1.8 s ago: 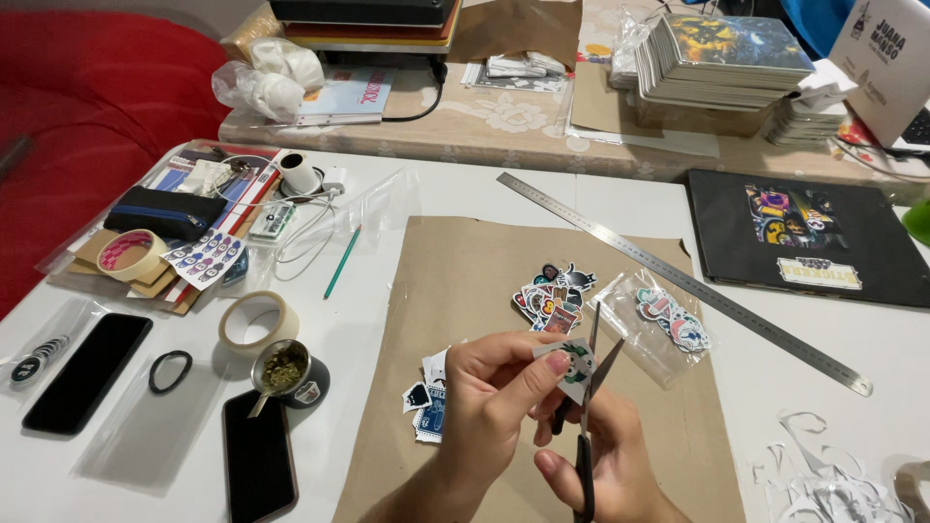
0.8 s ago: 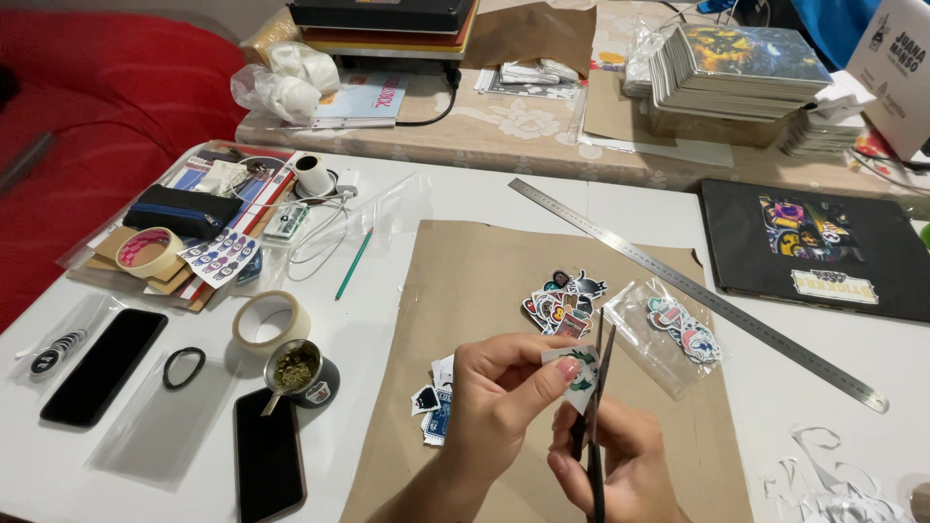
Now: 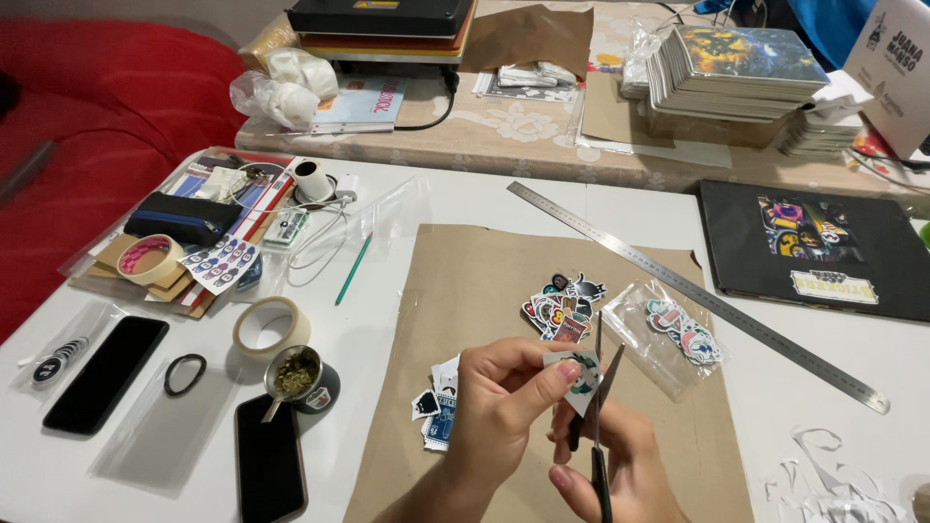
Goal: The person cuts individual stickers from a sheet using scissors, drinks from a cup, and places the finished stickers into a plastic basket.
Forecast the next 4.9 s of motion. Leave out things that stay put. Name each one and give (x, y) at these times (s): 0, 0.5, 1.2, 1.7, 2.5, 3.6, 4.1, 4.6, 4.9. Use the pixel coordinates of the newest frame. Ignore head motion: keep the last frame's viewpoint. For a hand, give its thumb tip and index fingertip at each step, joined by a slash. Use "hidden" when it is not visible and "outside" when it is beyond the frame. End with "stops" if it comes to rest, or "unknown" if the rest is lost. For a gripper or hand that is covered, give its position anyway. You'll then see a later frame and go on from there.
green and white round logo sticker: (580, 376) (577, 374) (574, 377) (567, 372) (583, 358) (579, 356) (579, 357) (571, 355) (568, 353)
left hand: (575, 365)/(583, 375) (571, 365)/(573, 367) (570, 367)/(572, 375) (566, 364)/(575, 364) (573, 362)/(568, 363) (575, 362)/(571, 366) (578, 364)/(577, 364) (571, 358)/(559, 369) (565, 355)/(557, 357)
right hand: (550, 466)/(559, 442) (547, 461)/(565, 448) (555, 465)/(567, 451) (560, 468)/(575, 459) (565, 455)/(579, 447) (555, 452)/(568, 441) (555, 451)/(571, 442) (557, 453)/(570, 446) (556, 454)/(570, 451)

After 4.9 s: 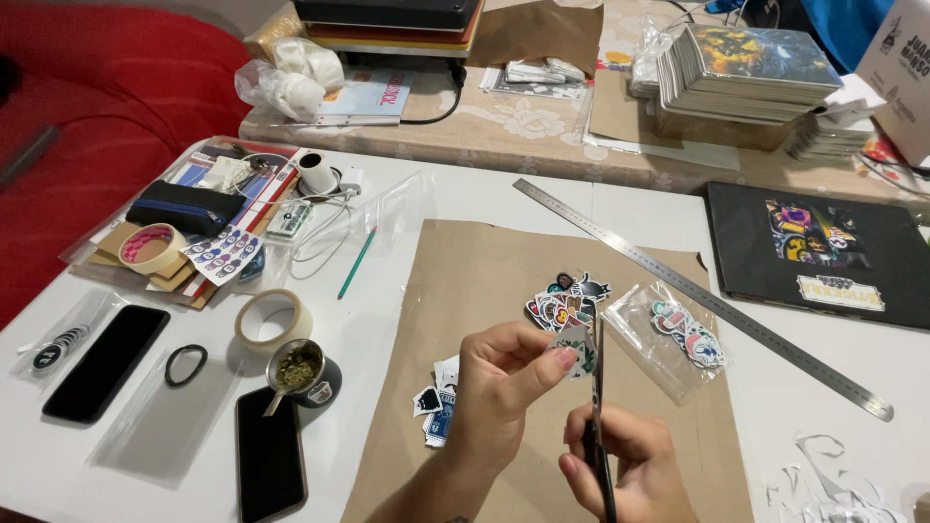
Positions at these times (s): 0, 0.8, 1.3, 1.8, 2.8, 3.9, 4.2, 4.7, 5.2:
green and white round logo sticker: (575, 353) (578, 362) (577, 370) (575, 373) (587, 358) (586, 363) (580, 359) (582, 366) (586, 371)
left hand: (573, 356)/(564, 357) (574, 363)/(566, 365) (573, 369)/(567, 372) (574, 373)/(562, 374) (592, 364)/(583, 373) (587, 365)/(568, 377) (579, 360)/(571, 358) (584, 371)/(582, 363) (589, 374)/(584, 379)
right hand: (560, 454)/(574, 451) (562, 459)/(576, 454) (570, 469)/(581, 456) (575, 472)/(594, 467) (576, 458)/(588, 446) (581, 467)/(592, 455) stops

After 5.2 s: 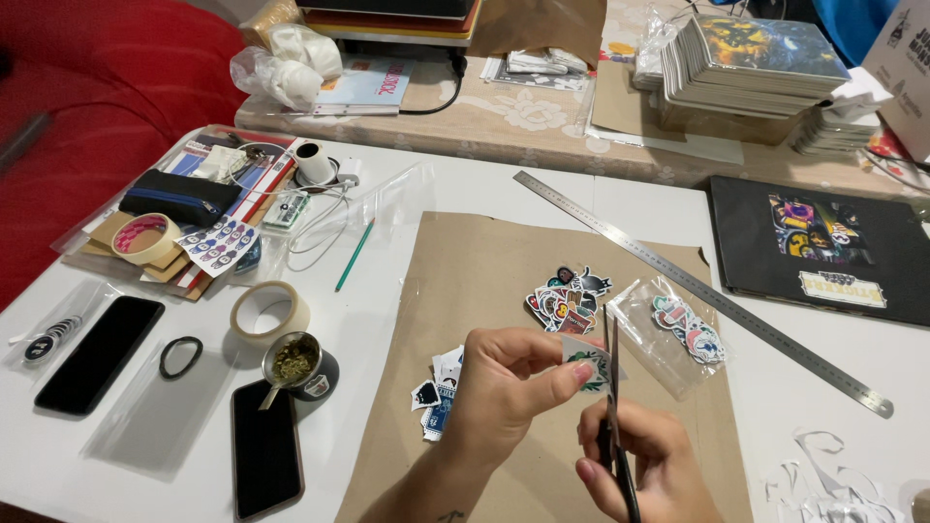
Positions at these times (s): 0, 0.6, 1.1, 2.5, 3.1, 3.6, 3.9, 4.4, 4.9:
left hand: (592, 369)/(587, 374) (588, 369)/(587, 359) (575, 358)/(571, 347) (573, 350)/(578, 339) (600, 374)/(585, 383) (597, 370)/(592, 361) (594, 363)/(595, 346) (602, 370)/(597, 368) (597, 375)/(588, 373)

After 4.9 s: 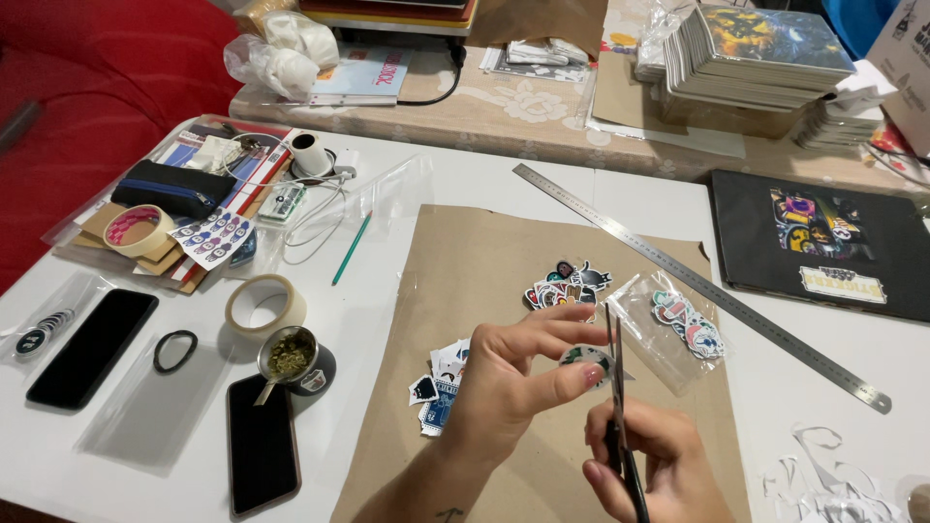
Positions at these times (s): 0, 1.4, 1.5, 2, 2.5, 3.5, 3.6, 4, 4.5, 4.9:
left hand: (598, 371)/(588, 370) (598, 359)/(601, 350) (600, 360)/(600, 351) (593, 359)/(591, 352) (595, 367)/(590, 362) (605, 355)/(609, 372) (604, 355)/(606, 368) (604, 354)/(606, 370) (601, 354)/(603, 358) (601, 351)/(603, 358)
right hand: (586, 461)/(599, 454) (572, 460)/(588, 448) (572, 461)/(590, 449) (584, 463)/(597, 456) (587, 463)/(601, 458) (571, 440)/(591, 443) stops

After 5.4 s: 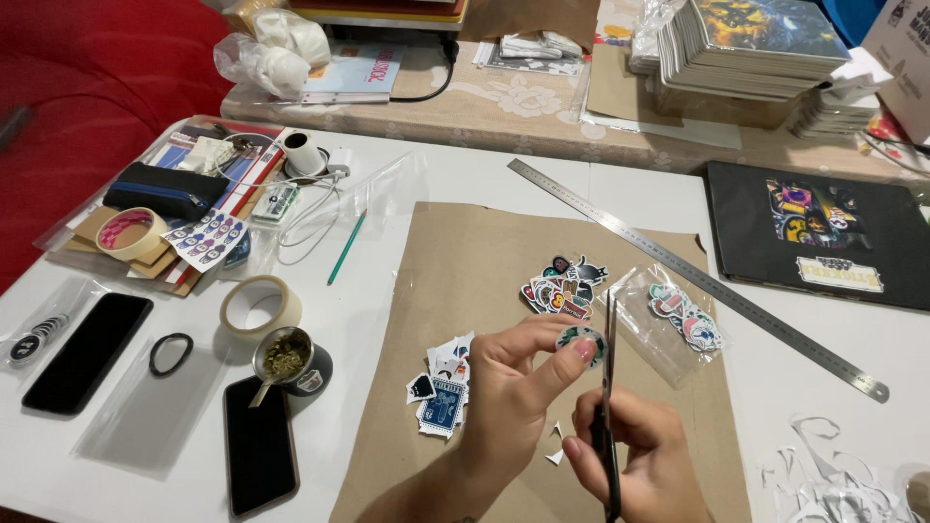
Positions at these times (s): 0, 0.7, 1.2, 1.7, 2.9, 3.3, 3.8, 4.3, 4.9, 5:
black-handled scissors: (606, 394) (636, 441) (526, 492) (749, 498) (639, 404) (619, 412) (639, 410) (563, 409) (547, 325) (543, 324)
green and white round logo sticker: (581, 346) (604, 385) (574, 356) (615, 408) hidden (566, 316) stops
curved white paper offcut: (557, 452) (557, 452) (557, 452) (680, 492) hidden (667, 467) stops
left hand: (590, 345)/(591, 348) (604, 385)/(606, 394) (578, 361)/(570, 350) (620, 419)/(613, 408) (610, 306)/(594, 291) (619, 378)/(619, 376) (552, 416)/(572, 395) (268, 401)/(183, 378) (326, 378)/(279, 334) (319, 371)/(294, 340)
right hand: (564, 437)/(586, 441) (676, 518)/(601, 486) (513, 484)/(492, 441) (661, 500)/(698, 477) (593, 432)/(611, 398) (653, 471)/(608, 447) (622, 445)/(613, 418) (549, 457)/(541, 424) (532, 341)/(525, 325) (527, 345)/(520, 331)

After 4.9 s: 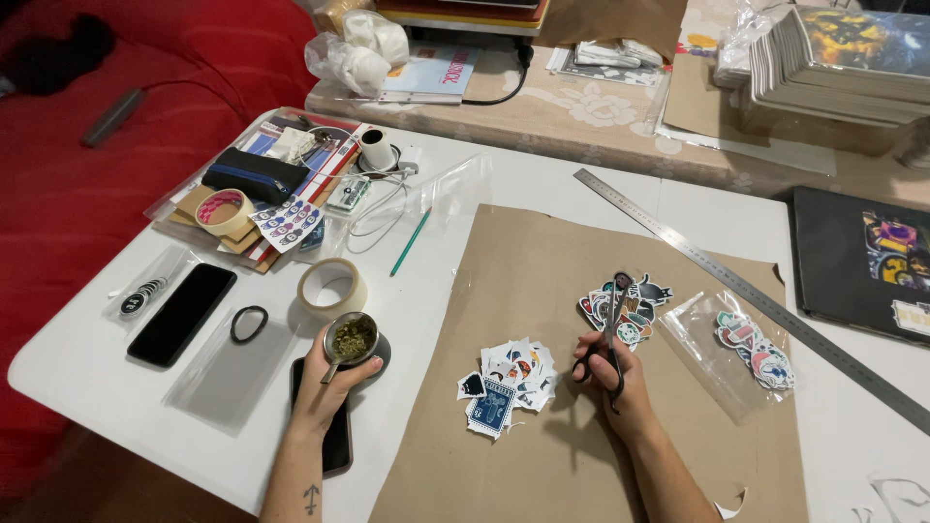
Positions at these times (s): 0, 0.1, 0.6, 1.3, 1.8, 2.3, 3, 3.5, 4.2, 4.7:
black-handled scissors: (609, 340) (604, 338) (598, 340) (596, 345) (596, 346) (597, 350) (604, 346) (582, 376) (571, 357) (595, 333)
mate cup with metal straw: (355, 343) (357, 343) (588, 405) (723, 515) (729, 512) (674, 505) (367, 350) (382, 353) stops
left hand: (389, 365)/(348, 318) (384, 358)/(363, 326) (628, 467)/(583, 345) (705, 505)/(711, 498) (689, 509)/(721, 521) (671, 504)/(665, 480) (395, 355)/(347, 336) (558, 447)/(531, 383) (571, 336)/(577, 344) (595, 305)/(606, 315)
right hand: (592, 355)/(585, 338) (586, 358)/(579, 343) (580, 362)/(576, 351) (575, 368)/(572, 350) (576, 367)/(572, 352) (576, 369)/(573, 353) (569, 371)/(577, 342) (546, 384)/(577, 344) (573, 472)/(592, 418) outside/(644, 461)

